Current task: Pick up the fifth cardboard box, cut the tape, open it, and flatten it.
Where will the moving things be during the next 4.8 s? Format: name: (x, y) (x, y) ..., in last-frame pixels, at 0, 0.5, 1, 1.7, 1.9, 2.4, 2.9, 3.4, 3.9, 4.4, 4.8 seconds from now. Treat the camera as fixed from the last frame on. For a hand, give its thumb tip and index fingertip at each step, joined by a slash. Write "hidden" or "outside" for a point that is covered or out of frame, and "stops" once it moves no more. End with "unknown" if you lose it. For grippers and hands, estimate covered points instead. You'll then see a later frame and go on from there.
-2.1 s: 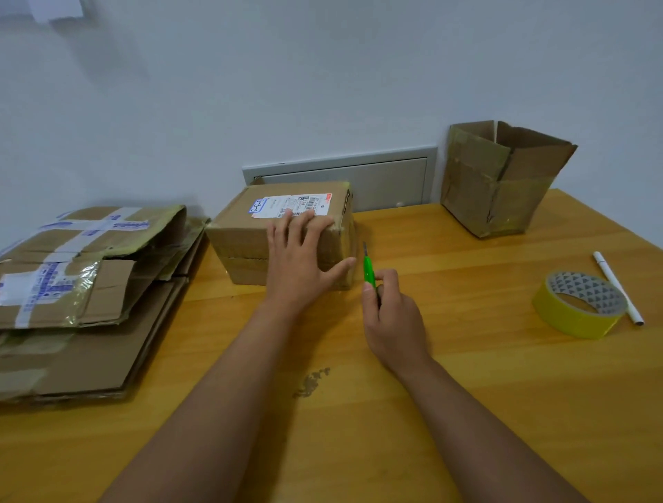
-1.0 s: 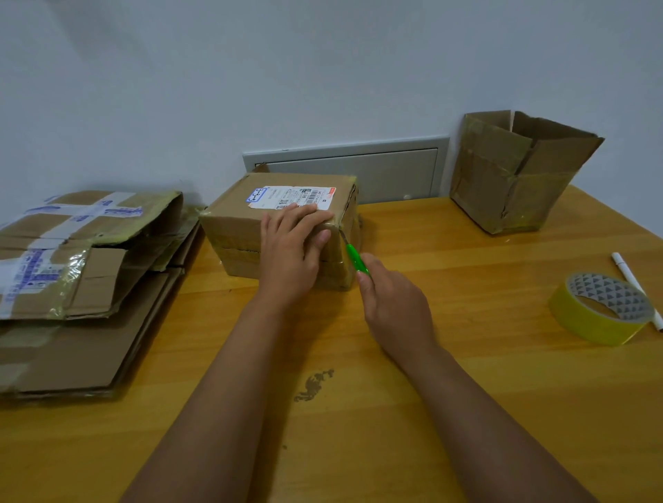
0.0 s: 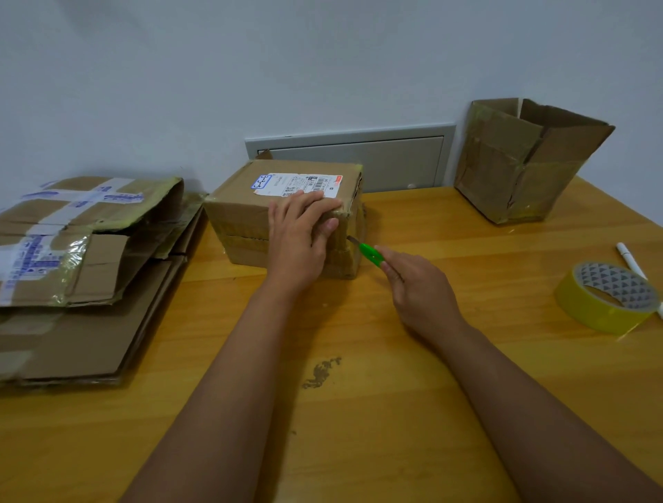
green utility knife: (371, 254) (375, 242) (376, 244) (367, 241) (371, 242) (372, 244) (372, 257) (388, 260) (384, 247) (363, 243) (368, 227)
left hand: (333, 220)/(337, 203) (332, 220)/(336, 202) (332, 219)/(336, 201) (332, 219)/(337, 201) (333, 219)/(338, 201) (333, 219)/(339, 201) (332, 219)/(336, 202) (343, 245)/(334, 199) (298, 246)/(296, 190) (296, 242)/(291, 194) (301, 246)/(293, 199)
right hand: (384, 264)/(372, 246) (385, 250)/(377, 237) (386, 253)/(377, 238) (380, 253)/(372, 233) (382, 252)/(372, 232) (382, 253)/(371, 235) (383, 268)/(371, 253) (401, 266)/(392, 257) (387, 257)/(382, 256) (365, 257)/(361, 252) (368, 240)/(365, 234)

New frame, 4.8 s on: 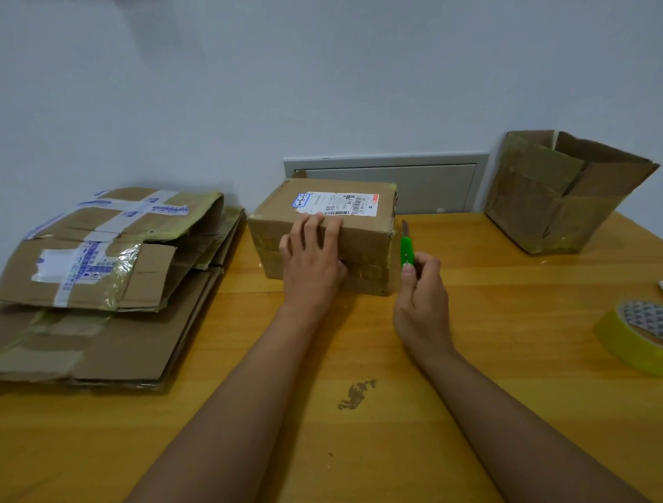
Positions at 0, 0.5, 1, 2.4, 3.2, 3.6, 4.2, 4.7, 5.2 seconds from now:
cardboard box with white shipping label: (325, 234) (327, 235) (332, 229) (378, 258) (372, 254) (380, 256) (385, 251) stops
green utility knife: (407, 252) (402, 267) (423, 255) (360, 215) (378, 183) (370, 170) (356, 199) (351, 198) (366, 198)
left hand: (335, 265)/(333, 220) (333, 271)/(324, 227) (346, 256)/(343, 210) (343, 247)/(302, 180) (320, 217)/(291, 167) (367, 236)/(312, 184) (382, 251)/(323, 201) (389, 256)/(318, 190) (387, 255)/(317, 192)
right hand: (406, 264)/(403, 258) (403, 272)/(397, 271) (423, 257)/(415, 249) (372, 213)/(348, 197) (394, 187)/(374, 166) (385, 162)/(361, 151) (365, 188)/(347, 183) (364, 200)/(355, 201) (380, 185)/(366, 187)

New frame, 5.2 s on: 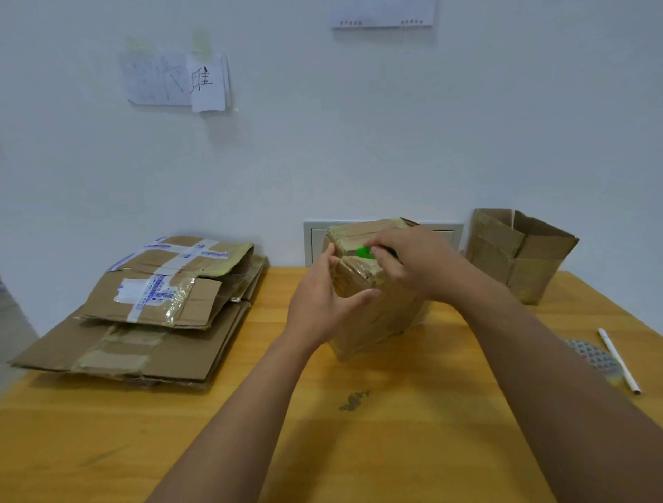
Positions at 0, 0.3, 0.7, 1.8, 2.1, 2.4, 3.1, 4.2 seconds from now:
cardboard box with white shipping label: (377, 286) (376, 286) (377, 286) (339, 286) (336, 300) (342, 305) (333, 264) (338, 276)
green utility knife: (365, 252) (368, 254) (362, 257) (384, 248) (358, 260) (361, 279) (383, 258) (406, 259)
left hand: (378, 288)/(333, 247) (379, 293)/(333, 246) (380, 293)/(335, 255) (349, 335)/(365, 327) (342, 355)/(360, 347) (327, 324)/(307, 310) (316, 269)/(275, 233) (294, 273)/(292, 228)
right hand: (373, 245)/(365, 245) (374, 247)/(362, 239) (368, 251)/(364, 258) (380, 252)/(389, 256) (347, 279)/(367, 252) (336, 310)/(371, 273) (360, 278)/(388, 261) (385, 269)/(389, 269)

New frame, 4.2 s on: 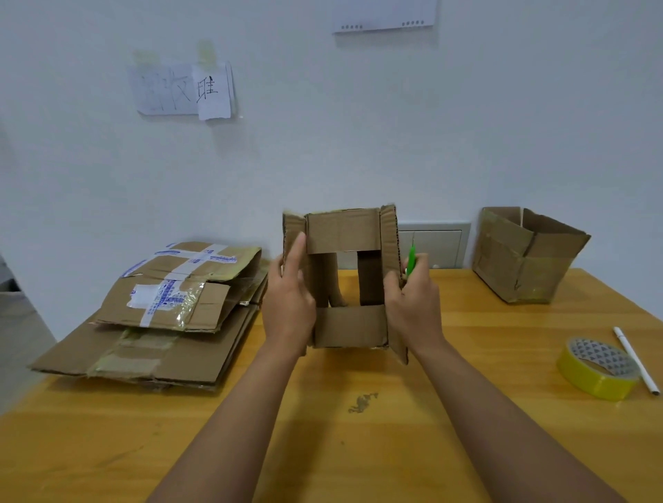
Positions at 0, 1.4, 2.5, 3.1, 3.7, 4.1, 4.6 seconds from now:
cardboard box with white shipping label: (344, 278) (335, 284) (331, 307) (338, 334) (339, 336) (342, 340) (358, 325)
green utility knife: (411, 260) (414, 263) (402, 290) (366, 315) (368, 315) (396, 314) (441, 297)
left hand: (300, 276)/(297, 232) (272, 267)/(261, 257) (263, 316)/(246, 303) (339, 327)/(324, 306) (360, 351)/(335, 317) (361, 359)/(340, 319) (351, 328)/(331, 302)
right hand: (390, 271)/(394, 270) (367, 283)/(411, 274) (384, 295)/(399, 300) (362, 327)/(372, 308) (362, 320)/(376, 308) (392, 318)/(408, 316) (424, 312)/(435, 308)

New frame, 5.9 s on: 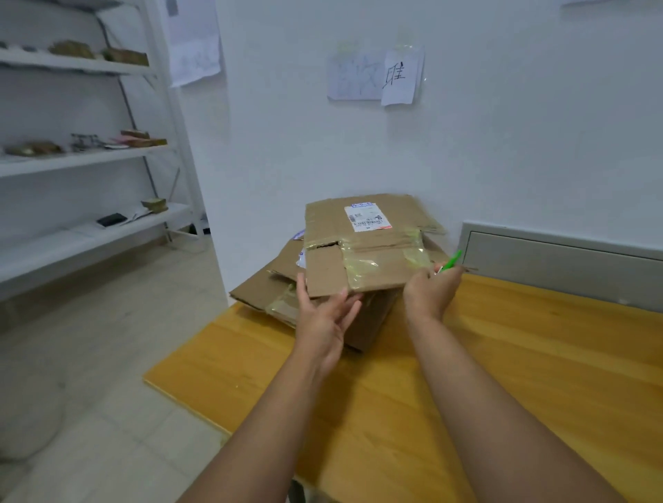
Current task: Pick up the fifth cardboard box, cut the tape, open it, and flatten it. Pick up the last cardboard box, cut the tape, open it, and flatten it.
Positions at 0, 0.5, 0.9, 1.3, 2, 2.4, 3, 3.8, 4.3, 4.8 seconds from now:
cardboard box with white shipping label: (368, 242) (335, 253) (333, 249) (335, 247) (339, 256) stops
green utility knife: (452, 262) (388, 281) (370, 278) (410, 258) (447, 273) outside outside outside (646, 296) (640, 302)
small taped cardboard box with open flaps: outside outside outside outside outside outside outside (561, 304) (508, 305) (517, 300)
left hand: (345, 295)/(302, 271) (288, 276)/(280, 262) (317, 280)/(331, 257) (359, 243)/(354, 226) (376, 260)/(364, 248) (568, 300)/(559, 271) outside (530, 289)/(524, 288) (472, 265)/(450, 249) (541, 292)/(512, 261)
right hand: (428, 272)/(436, 265) (385, 309)/(389, 271) (371, 290)/(372, 283) (401, 260)/(403, 267) (439, 278)/(446, 279) (660, 302)/(647, 302) outside outside (640, 302)/(621, 299) (630, 307)/(616, 305)

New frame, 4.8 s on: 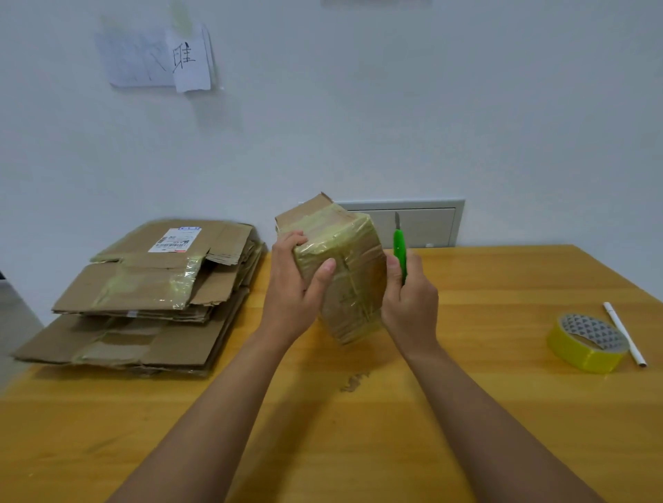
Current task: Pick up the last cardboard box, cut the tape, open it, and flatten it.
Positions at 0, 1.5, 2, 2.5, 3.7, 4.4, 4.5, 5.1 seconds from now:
green utility knife: (400, 250) (373, 237) (360, 243) (364, 240) (357, 256) (357, 278) (360, 287) (399, 248)
small taped cardboard box with open flaps: (337, 269) (343, 281) (343, 277) (346, 275) (340, 274) (336, 269) (336, 267) (331, 263)
left hand: (329, 261)/(307, 238) (343, 245)/(324, 212) (329, 238)/(333, 214) (337, 227)/(337, 214) (335, 231)/(331, 216) (323, 226)/(318, 212) (318, 225)/(312, 212) (308, 219)/(303, 206)
right hand: (392, 257)/(389, 256) (366, 244)/(367, 212) (355, 249)/(352, 222) (359, 241)/(357, 216) (357, 256)/(352, 231) (357, 278)/(352, 272) (358, 287)/(350, 277) (393, 248)/(388, 222)

